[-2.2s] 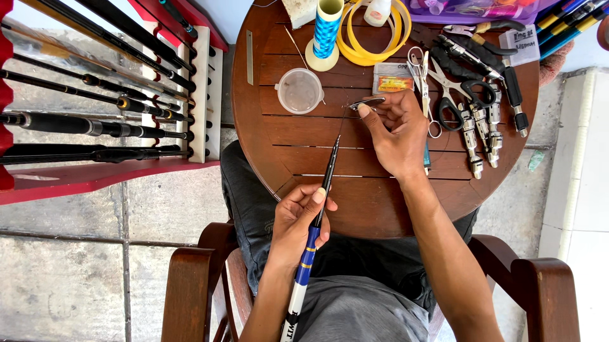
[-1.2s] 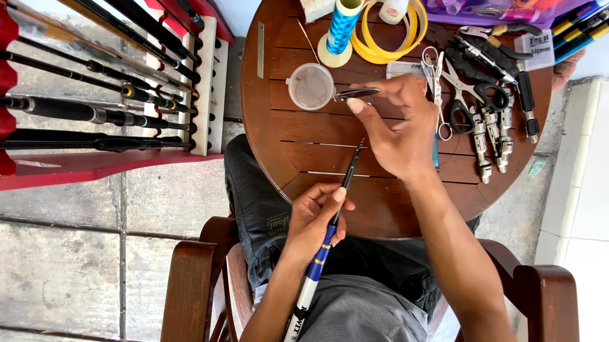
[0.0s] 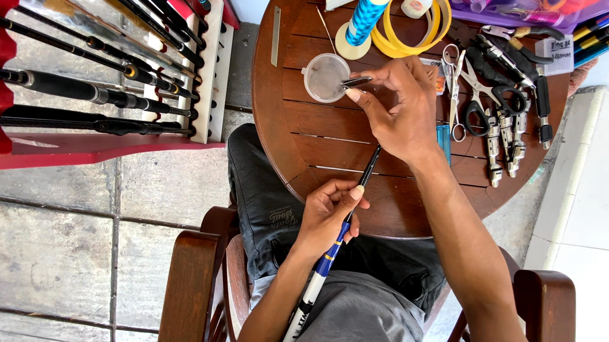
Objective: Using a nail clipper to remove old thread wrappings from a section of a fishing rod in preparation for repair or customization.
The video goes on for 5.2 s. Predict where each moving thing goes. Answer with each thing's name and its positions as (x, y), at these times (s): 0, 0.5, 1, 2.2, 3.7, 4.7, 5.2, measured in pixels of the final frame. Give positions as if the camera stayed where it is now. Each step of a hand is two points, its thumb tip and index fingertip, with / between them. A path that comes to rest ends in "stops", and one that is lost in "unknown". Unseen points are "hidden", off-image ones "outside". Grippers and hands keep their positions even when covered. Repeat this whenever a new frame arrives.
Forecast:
blue, white and black telescopic fishing rod: (338, 239) (338, 240) (340, 240) (367, 235) (367, 237) (371, 237) (372, 237)
metal nail clipper: (356, 83) (356, 82) (404, 102) (430, 202) (432, 199) (435, 200) (441, 201)
left hand: (360, 190)/(362, 189) (359, 189)/(362, 190) (360, 194)/(361, 193) (389, 203)/(391, 193) (391, 201)/(391, 191) (391, 202)/(394, 193) (391, 202)/(397, 197)
right hand: (349, 90)/(356, 78) (350, 90)/(359, 78) (401, 110)/(417, 96) (416, 212)/(445, 199) (420, 212)/(446, 199) (423, 215)/(451, 201) (429, 222)/(461, 203)

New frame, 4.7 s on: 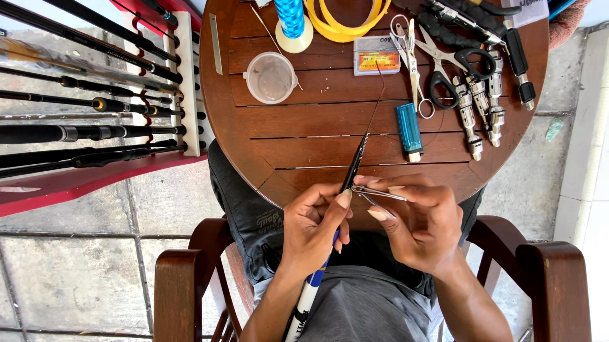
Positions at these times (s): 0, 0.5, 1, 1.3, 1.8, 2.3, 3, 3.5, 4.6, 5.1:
blue, white and black telescopic fishing rod: (330, 237) (331, 238) (331, 239) (332, 239) (324, 236) (329, 241) (344, 228) (360, 218) (315, 251) (314, 240)
metal nail clipper: (379, 194) (385, 194) (390, 194) (393, 194) (382, 204) (378, 180) hidden hidden (364, 208) (362, 117)
left hand: (347, 198)/(351, 188) (346, 199)/(354, 191) (345, 198)/(353, 194) (346, 199)/(353, 192) (317, 187)/(347, 182) (308, 193)/(341, 193) (330, 227)/(343, 228) (341, 247)/(351, 251) (325, 215)/(333, 198) (321, 211)/(329, 194)
right hand: (369, 211)/(394, 193) (376, 218)/(405, 194) (381, 218)/(411, 193) (383, 218)/(415, 193) (378, 201)/(370, 189) (350, 169)/(357, 178) (390, 97)/(392, 110) (418, 67)/(422, 88) (327, 204)/(330, 190) (359, 113)/(363, 113)

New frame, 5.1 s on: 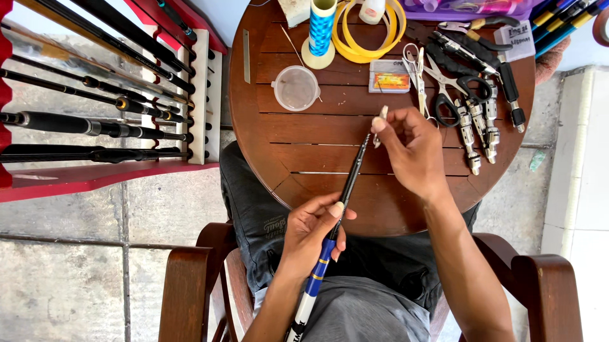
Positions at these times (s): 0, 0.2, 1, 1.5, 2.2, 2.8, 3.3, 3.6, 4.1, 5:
metal nail clipper: (381, 125) (377, 111) (359, 98) (358, 98) (359, 93) (360, 95) (373, 92) (384, 82) (321, 89) (316, 90)
right hand: (379, 122)/(382, 123) (378, 106)/(386, 99) (354, 110)/(368, 96) (353, 110)/(368, 99) (354, 105)/(368, 93) (357, 102)/(370, 93) (375, 99)/(388, 88) (382, 90)/(401, 79) (317, 98)/(330, 84) (311, 100)/(322, 88)

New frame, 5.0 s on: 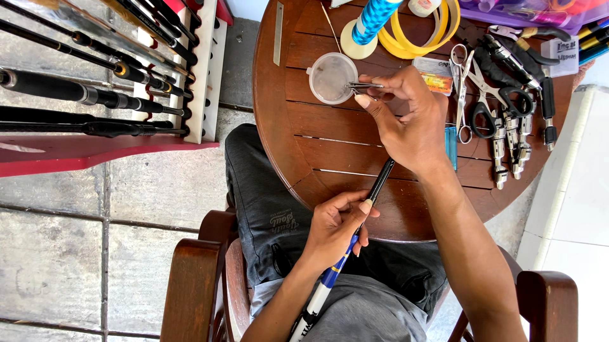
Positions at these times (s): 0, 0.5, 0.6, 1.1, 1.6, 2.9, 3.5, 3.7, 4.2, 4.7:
blue, white and black telescopic fishing rod: (350, 243) (349, 240) (351, 240) (376, 242) (390, 245) stops
metal nail clipper: (365, 86) (408, 97) (440, 117) (461, 222) (447, 232) (435, 231) stops
left hand: (369, 206)/(373, 194) (365, 205)/(372, 192) (368, 205)/(374, 191) (388, 211)/(401, 205) (402, 219)/(412, 227) (402, 223)/(408, 211) (403, 218)/(408, 210) stops
right hand: (357, 97)/(373, 85) (400, 109)/(421, 94) (432, 128)/(460, 124) (457, 239)/(485, 233) (442, 246)/(452, 230) (428, 242)/(449, 233) (427, 239)/(454, 233) (429, 236)/(455, 232) (427, 236)/(458, 234) (429, 239)/(460, 235)

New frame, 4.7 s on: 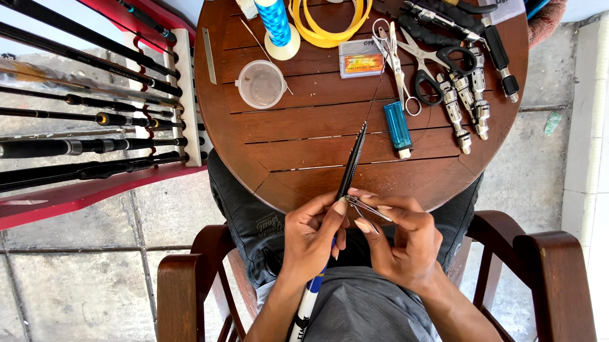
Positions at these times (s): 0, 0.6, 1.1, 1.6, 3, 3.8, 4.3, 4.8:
blue, white and black telescopic fishing rod: (329, 232) (333, 233) (334, 233) (334, 234) (333, 241) (350, 237) (353, 241) (352, 222)
metal nail clipper: (367, 208) (383, 211) (373, 212) (371, 212) (365, 223) (396, 194) (397, 201) (396, 181)
left hand: (343, 204)/(352, 195) (342, 206)/(358, 202) (344, 208)/(356, 213) (343, 207)/(356, 213) (316, 190)/(348, 181) (349, 222)/(354, 206) (356, 235)/(353, 198) (348, 231)/(355, 249)
right hand: (363, 221)/(387, 212) (377, 232)/(409, 217) (368, 229)/(390, 216) (367, 228)/(389, 216) (333, 221)/(338, 231) (362, 185)/(379, 208) (363, 193)/(376, 214) (364, 171)/(389, 196)

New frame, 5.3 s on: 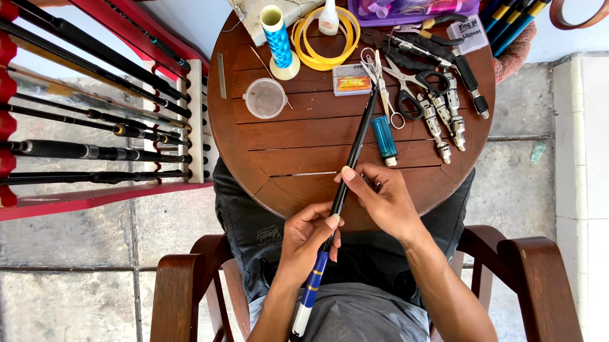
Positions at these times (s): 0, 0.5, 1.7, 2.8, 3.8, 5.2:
blue, white and black telescopic fishing rod: (336, 211) (314, 208) (317, 189) stops
metal nail clipper: (371, 183) (367, 171) (320, 98) stops
left hand: (336, 219)/(342, 209) (315, 208)/(322, 202) (315, 197)/(321, 192) stops
right hand: (344, 170)/(336, 185) (361, 172)/(362, 166) (317, 110)/(331, 99) stops

